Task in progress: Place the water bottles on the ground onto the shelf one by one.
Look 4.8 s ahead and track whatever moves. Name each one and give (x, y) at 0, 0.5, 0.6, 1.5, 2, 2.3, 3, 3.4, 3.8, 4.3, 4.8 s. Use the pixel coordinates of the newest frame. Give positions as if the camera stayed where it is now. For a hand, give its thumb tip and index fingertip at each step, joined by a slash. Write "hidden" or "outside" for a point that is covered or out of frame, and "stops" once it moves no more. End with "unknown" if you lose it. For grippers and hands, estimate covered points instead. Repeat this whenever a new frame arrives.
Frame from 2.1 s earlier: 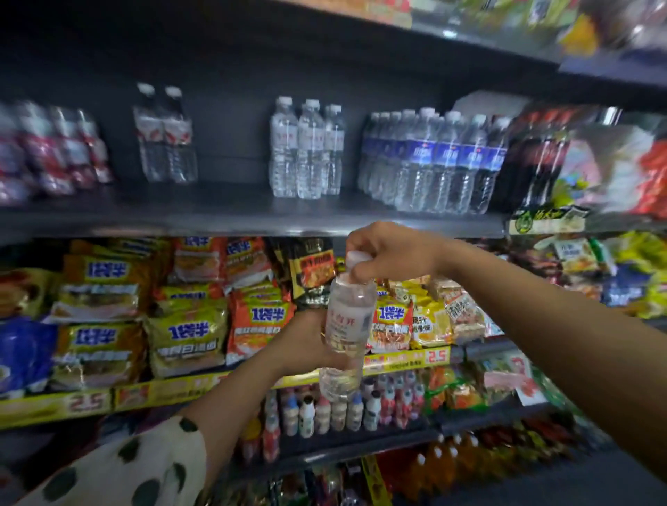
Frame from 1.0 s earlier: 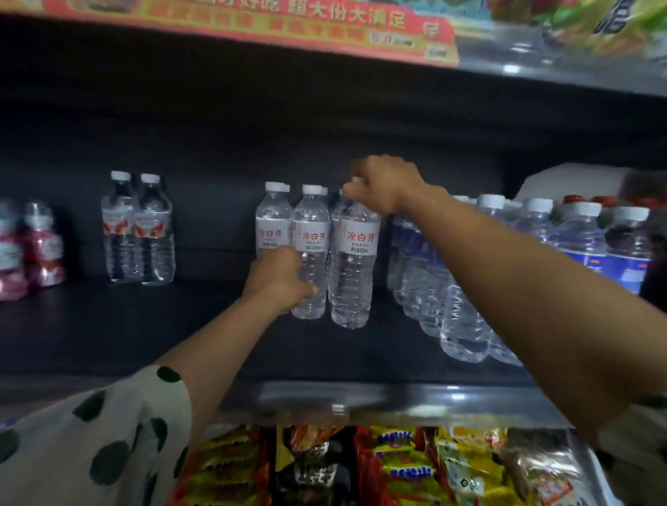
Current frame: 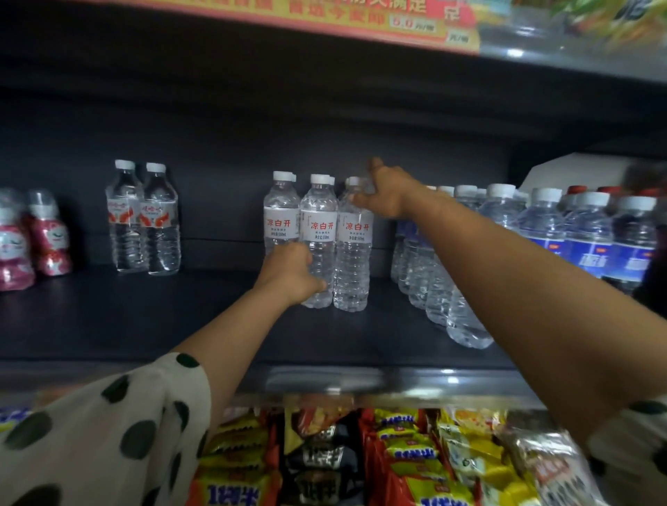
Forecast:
clear water bottle with white label: hidden hidden outside hidden hidden outside outside (225, 353) (273, 247) (282, 249) (285, 248)
left hand: (324, 286)/(313, 272) outside outside outside outside outside outside outside/(249, 429) (240, 330)/(232, 296) (241, 330)/(246, 306) (231, 321)/(236, 300)
right hand: (350, 195)/(369, 164) outside/(378, 473) outside outside outside outside outside (190, 150)/(259, 173) (262, 158)/(288, 171) (268, 178)/(289, 188) (260, 176)/(292, 158)

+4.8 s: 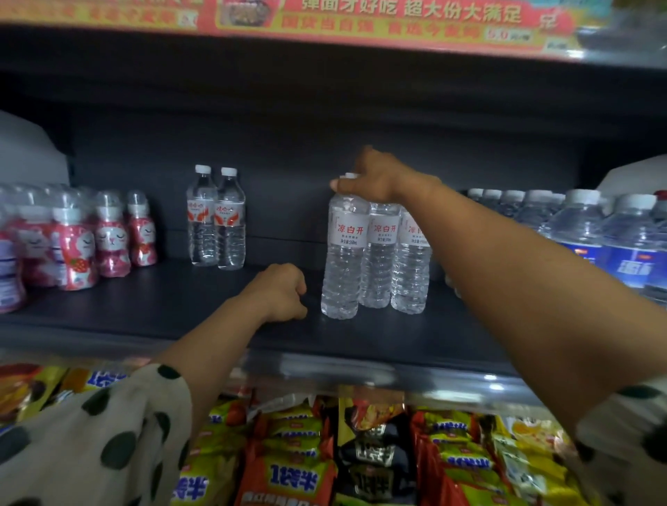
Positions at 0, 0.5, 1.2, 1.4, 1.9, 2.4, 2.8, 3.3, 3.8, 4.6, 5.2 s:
clear water bottle with white label: hidden hidden outside outside outside outside outside outside (429, 282) (387, 253) (383, 254)
left hand: (301, 315)/(304, 295) (304, 476)/(316, 454) outside outside outside outside outside outside (338, 312)/(349, 297) (330, 307)/(338, 293) (330, 325)/(336, 306)
right hand: (332, 180)/(358, 163) (368, 474)/(378, 420) outside outside outside outside outside outside (445, 162)/(443, 178) (381, 186)/(388, 195) (399, 195)/(409, 156)

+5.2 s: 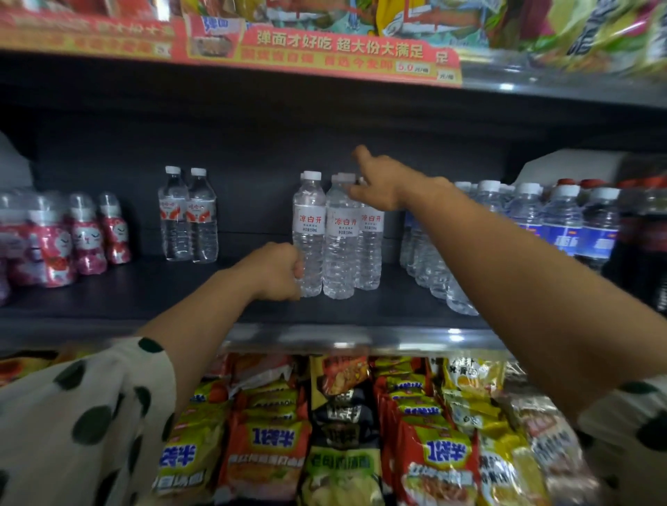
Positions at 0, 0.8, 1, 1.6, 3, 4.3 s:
clear water bottle with white label: hidden hidden hidden outside (389, 505) (376, 242)
left hand: (296, 298)/(300, 283) outside outside outside (301, 465)/(305, 443) (326, 301)/(324, 293)
right hand: (347, 189)/(355, 156) outside outside outside (389, 398)/(402, 404) (371, 183)/(372, 184)

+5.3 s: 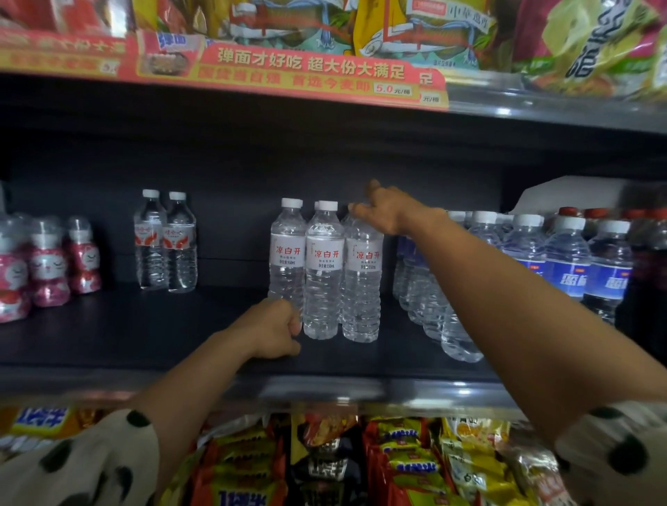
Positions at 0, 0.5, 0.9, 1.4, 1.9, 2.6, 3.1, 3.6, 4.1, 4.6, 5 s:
clear water bottle with white label: outside outside outside outside outside outside outside (229, 398) (275, 268) (273, 279) (273, 278)
left hand: (295, 349)/(296, 337) (302, 440)/(302, 421) outside outside outside outside outside (248, 487)/(265, 415) (282, 307)/(282, 293) (279, 314)/(282, 302) (280, 315)/(280, 306)
right hand: (350, 203)/(368, 184) (361, 412)/(370, 366) outside outside outside outside outside (245, 213)/(273, 217) (271, 183)/(281, 185) (266, 201)/(277, 209) (263, 203)/(280, 201)

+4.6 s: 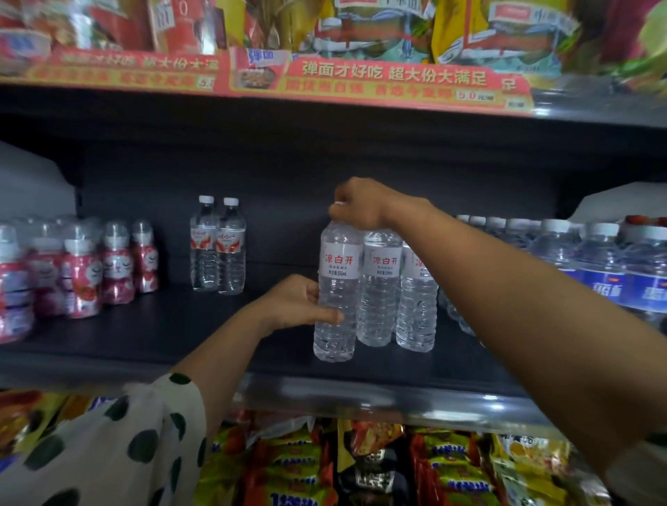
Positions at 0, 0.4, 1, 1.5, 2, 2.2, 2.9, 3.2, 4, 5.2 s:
clear water bottle with white label: outside outside outside outside outside outside outside outside outside (389, 286)
left hand: (342, 319)/(342, 307) (343, 320)/(340, 311) (318, 451)/(315, 412) outside outside outside outside outside outside (372, 355)/(358, 336)
right hand: (330, 207)/(338, 215) (327, 209)/(340, 207) (374, 422)/(381, 382) outside outside outside outside outside outside (381, 208)/(398, 218)

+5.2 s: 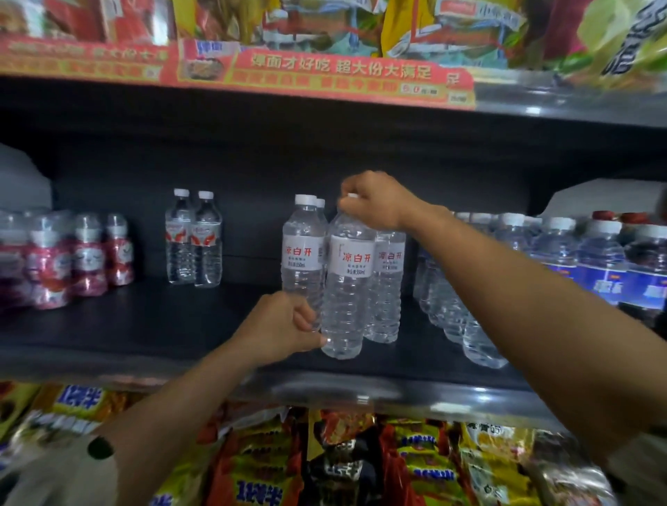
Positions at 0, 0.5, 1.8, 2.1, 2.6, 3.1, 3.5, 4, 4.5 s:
clear water bottle with white label: outside outside outside outside outside outside outside outside (388, 306)
left hand: (327, 345)/(315, 327) (323, 345)/(313, 325) outside outside outside outside outside outside (410, 394)/(371, 347)
right hand: (340, 201)/(356, 211) (329, 203)/(349, 206) outside outside outside outside outside outside/(289, 463) (389, 178)/(398, 189)

